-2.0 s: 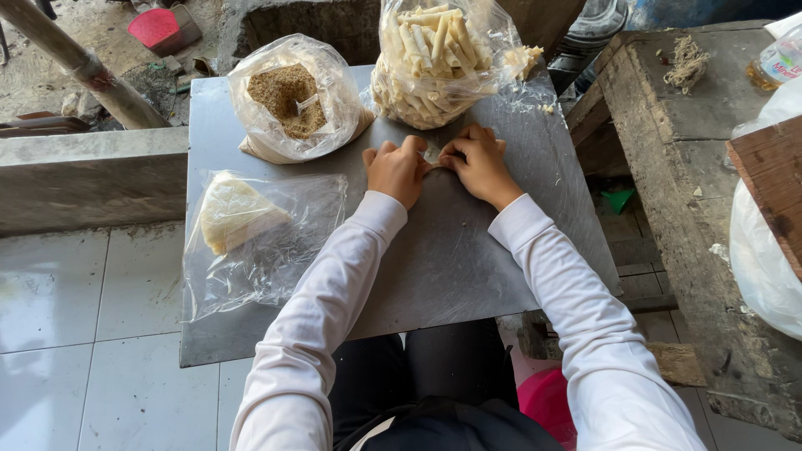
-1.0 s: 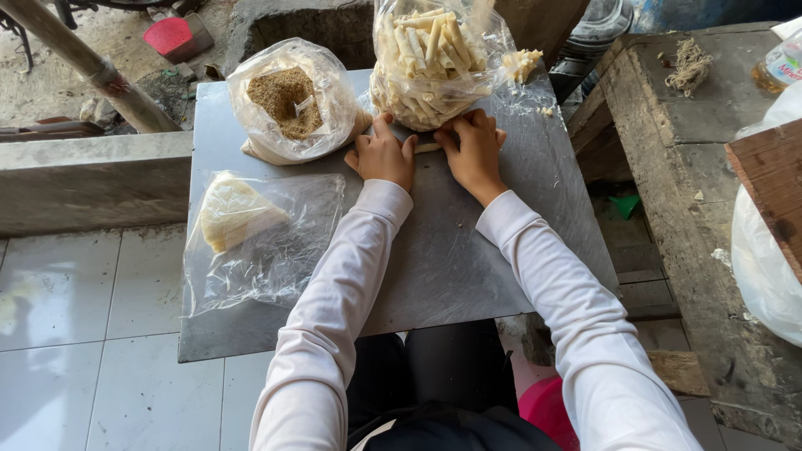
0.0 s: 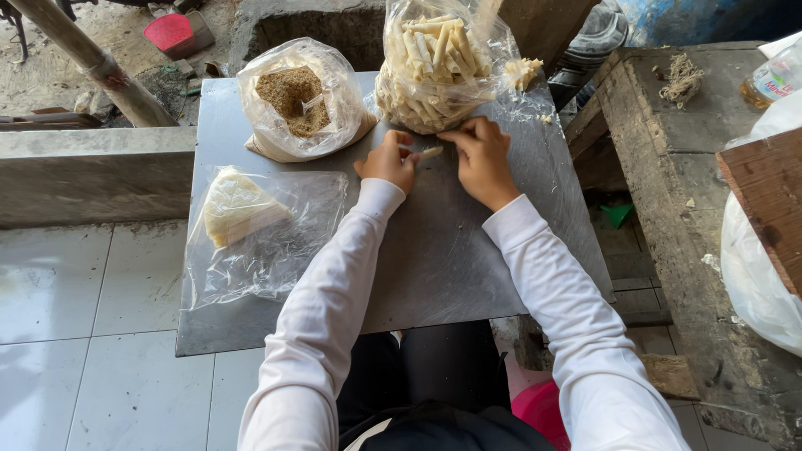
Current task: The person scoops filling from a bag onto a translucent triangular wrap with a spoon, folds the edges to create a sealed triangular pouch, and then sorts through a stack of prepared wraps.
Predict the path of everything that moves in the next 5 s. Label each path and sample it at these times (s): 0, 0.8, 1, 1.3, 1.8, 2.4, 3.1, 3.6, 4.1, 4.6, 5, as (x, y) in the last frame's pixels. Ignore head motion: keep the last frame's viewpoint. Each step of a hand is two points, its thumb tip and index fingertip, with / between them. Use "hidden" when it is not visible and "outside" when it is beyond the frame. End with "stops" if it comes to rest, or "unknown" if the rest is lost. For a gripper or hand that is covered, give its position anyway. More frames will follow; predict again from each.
clear bag of rolled wraps: (439, 70) (439, 70) (439, 70) (451, 70) (438, 68) (442, 53) (432, 58) (442, 76) stops
clear plastic bag of triangular wrappers: (258, 228) (258, 228) (258, 228) (258, 228) (258, 228) (258, 228) (258, 228) (245, 264) (269, 301) (271, 297) (232, 335)
left hand: (415, 155)/(410, 141) (452, 60)/(434, 32) (447, 90)/(453, 51) (445, 61)/(448, 47) (390, 24)/(373, 4) outside (304, 153)/(263, 97) (293, 320)/(244, 289) (388, 444)/(398, 429) (365, 308)/(345, 278) (333, 342)/(319, 331)
right hand: (458, 146)/(442, 138) (466, 228)/(465, 219) (465, 230)/(466, 222) (504, 149)/(507, 145) (506, 25)/(501, 46) outside/(499, 1) (523, 35)/(525, 37) (342, 281)/(329, 272) (430, 295)/(423, 273) (460, 341)/(467, 332) (361, 343)/(349, 337)

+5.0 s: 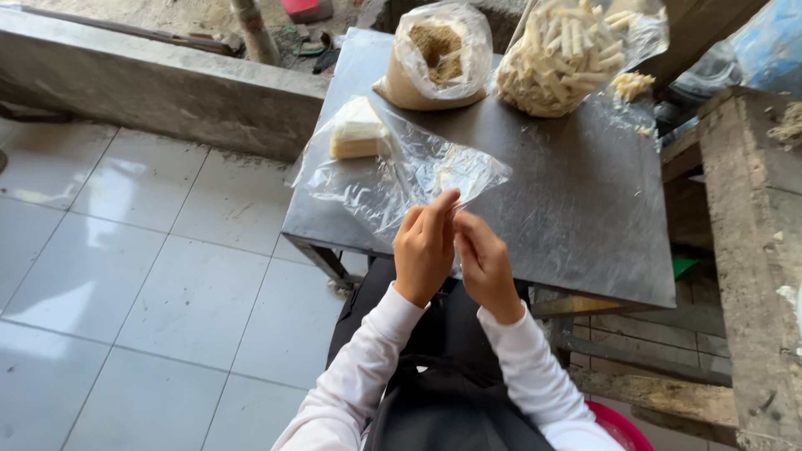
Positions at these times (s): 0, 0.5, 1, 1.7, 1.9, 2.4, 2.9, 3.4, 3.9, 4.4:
clear plastic bag of triangular wrappers: (391, 165) (367, 165) (371, 147) (400, 143) (395, 141) (405, 148) (390, 150) (384, 163) (373, 183) (373, 183)
small stack of triangular wrappers: hidden hidden hidden hidden hidden (375, 98) (475, 224) (586, 230) (590, 108) (523, 133)
left hand: (453, 210)/(453, 189) (464, 205)/(474, 172) (387, 181)/(375, 163) (356, 145)/(327, 109) (354, 143)/(327, 107) (340, 139)/(326, 115) (438, 166)/(434, 96) (435, 207)/(459, 191) (514, 126)/(541, 160) (500, 130)/(521, 135)
right hand: (462, 233)/(453, 225) (397, 169)/(395, 160) (352, 127)/(347, 115) (356, 121)/(355, 99) (366, 117)/(359, 98) (390, 101)/(395, 92) (488, 217)/(475, 211) (611, 224)/(600, 217) (610, 112)/(608, 98) (546, 139)/(548, 126)

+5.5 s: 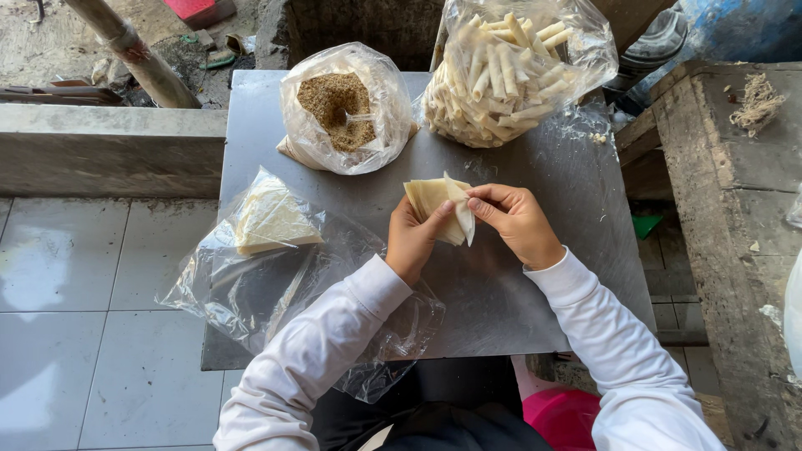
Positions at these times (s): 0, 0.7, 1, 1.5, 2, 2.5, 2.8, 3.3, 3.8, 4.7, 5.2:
small stack of triangular wrappers: (439, 205) (445, 204) (435, 202) (409, 187) (405, 188) (409, 190) (409, 192) (411, 193) (433, 203) (437, 202) (419, 189)
translucent triangular wrapper: (464, 213) (467, 218) (479, 197) (497, 163) (530, 157) (471, 181) (467, 187) (466, 190) (468, 176) hidden hidden
translucent triangular wrapper: hidden hidden hidden hidden hidden hidden hidden hidden hidden (487, 186) (469, 194)
left hand: (448, 202)/(444, 191) (454, 210)/(447, 183) (451, 206)/(440, 184) (406, 179)/(403, 170) (401, 180)/(397, 168) (405, 182)/(401, 172) (406, 183)/(403, 173) (408, 184)/(406, 175) (411, 193)/(427, 184) (417, 193)/(429, 183) (394, 185)/(406, 175)
right hand: (473, 203)/(462, 197) (469, 204)/(463, 198) (454, 226)/(454, 206) (509, 162)/(512, 161) (548, 146)/(549, 145) (474, 198)/(471, 195) (472, 206)/(469, 201) (470, 211)/(468, 208) (451, 213)/(463, 192) (494, 177)/(490, 178) (478, 203)/(470, 198)

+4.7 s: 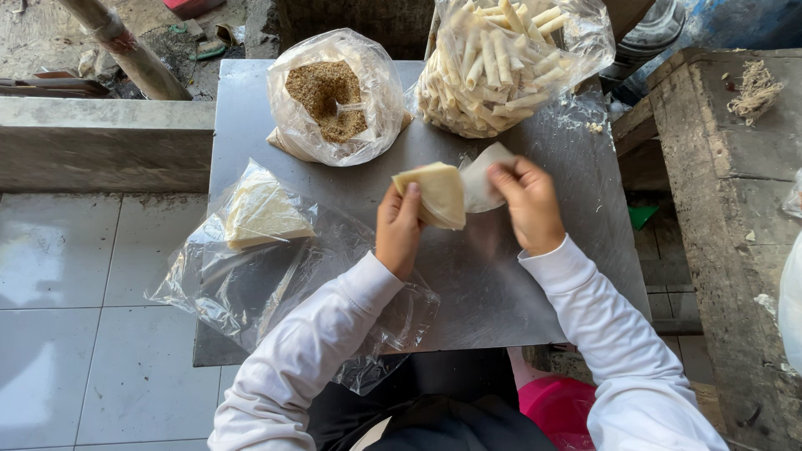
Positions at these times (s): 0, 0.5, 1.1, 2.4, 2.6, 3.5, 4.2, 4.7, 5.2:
small stack of triangular wrappers: (434, 194) (415, 181) (419, 185) (437, 189) (439, 189) (435, 199) (409, 181) (411, 183) (415, 184)
translucent triangular wrapper: (485, 178) (466, 186) (466, 185) (470, 168) (470, 168) (470, 168) hidden hidden hidden
left hand: (413, 186)/(426, 176) (390, 177)/(402, 167) (395, 180)/(407, 170) (450, 212)/(433, 166) (444, 210)/(433, 165) (450, 203)/(432, 171) (403, 177)/(391, 159) (409, 180)/(393, 158) (411, 180)/(397, 159)
right hand: (491, 168)/(487, 170) (476, 196)/(467, 190) (474, 200)/(466, 194) (461, 204)/(462, 200) (459, 209)/(465, 198) (464, 192)/(460, 202) (485, 178)/(483, 173) (478, 202)/(472, 197) (479, 209)/(471, 208)

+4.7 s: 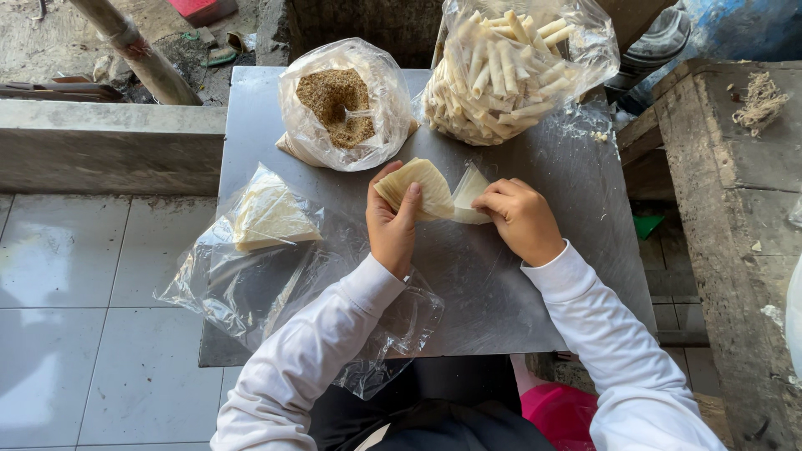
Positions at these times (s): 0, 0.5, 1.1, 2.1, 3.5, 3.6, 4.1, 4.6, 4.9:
small stack of triangular wrappers: (417, 189) (421, 191) (424, 192) (442, 203) stops
translucent triangular wrapper: (471, 197) (471, 193) (471, 197) (469, 179) stops
left hand: (414, 186)/(400, 164) (417, 187)/(403, 165) (418, 188)/(406, 166) (452, 211)/(432, 173) (422, 194)/(427, 175) (421, 191)/(429, 176) (435, 201)/(426, 170) (454, 213)/(431, 165) (457, 214)/(430, 170)
right hand: (483, 209)/(477, 204) (484, 216)/(476, 215) (472, 233)/(472, 220) (468, 207)/(467, 201) (469, 220)/(461, 215) (469, 219)/(461, 214) (477, 214)/(472, 214) (462, 224)/(471, 200) (467, 214)/(469, 208)

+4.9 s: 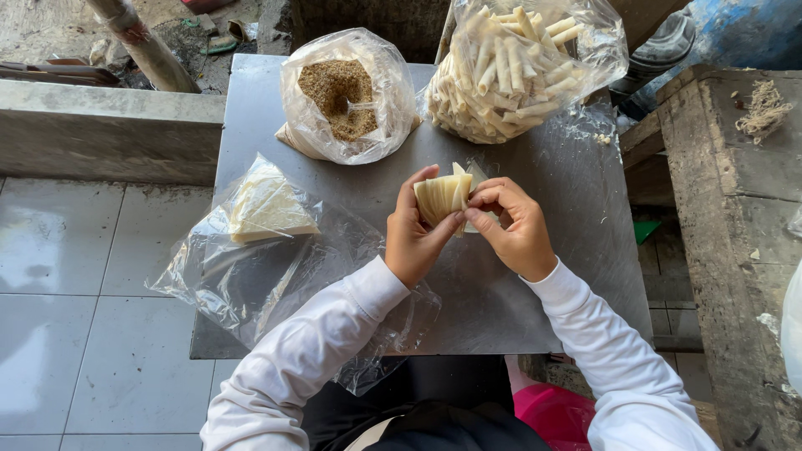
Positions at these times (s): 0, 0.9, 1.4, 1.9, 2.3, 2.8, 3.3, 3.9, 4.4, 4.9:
small stack of triangular wrappers: (444, 198) (456, 213) (458, 211) (458, 212) (457, 212) (458, 215) (459, 229) (451, 228) (454, 216) (451, 213)
left hand: (460, 213)/(433, 168) (457, 212)/(455, 184) (467, 224)/(462, 193) (466, 224)/(460, 193) (467, 225)/(461, 195) (469, 228)/(462, 194) (454, 211)/(451, 183) (448, 212)/(444, 184) (434, 199)/(432, 175) (431, 194)/(426, 167)
right hand: (470, 214)/(472, 208) (478, 207)/(485, 199) (481, 213)/(493, 204) (481, 215)/(485, 210) (479, 214)/(487, 207) (480, 211)/(486, 206) (477, 219)/(468, 214) (465, 215)/(461, 210) (513, 180)/(513, 173) (507, 178)/(504, 166)

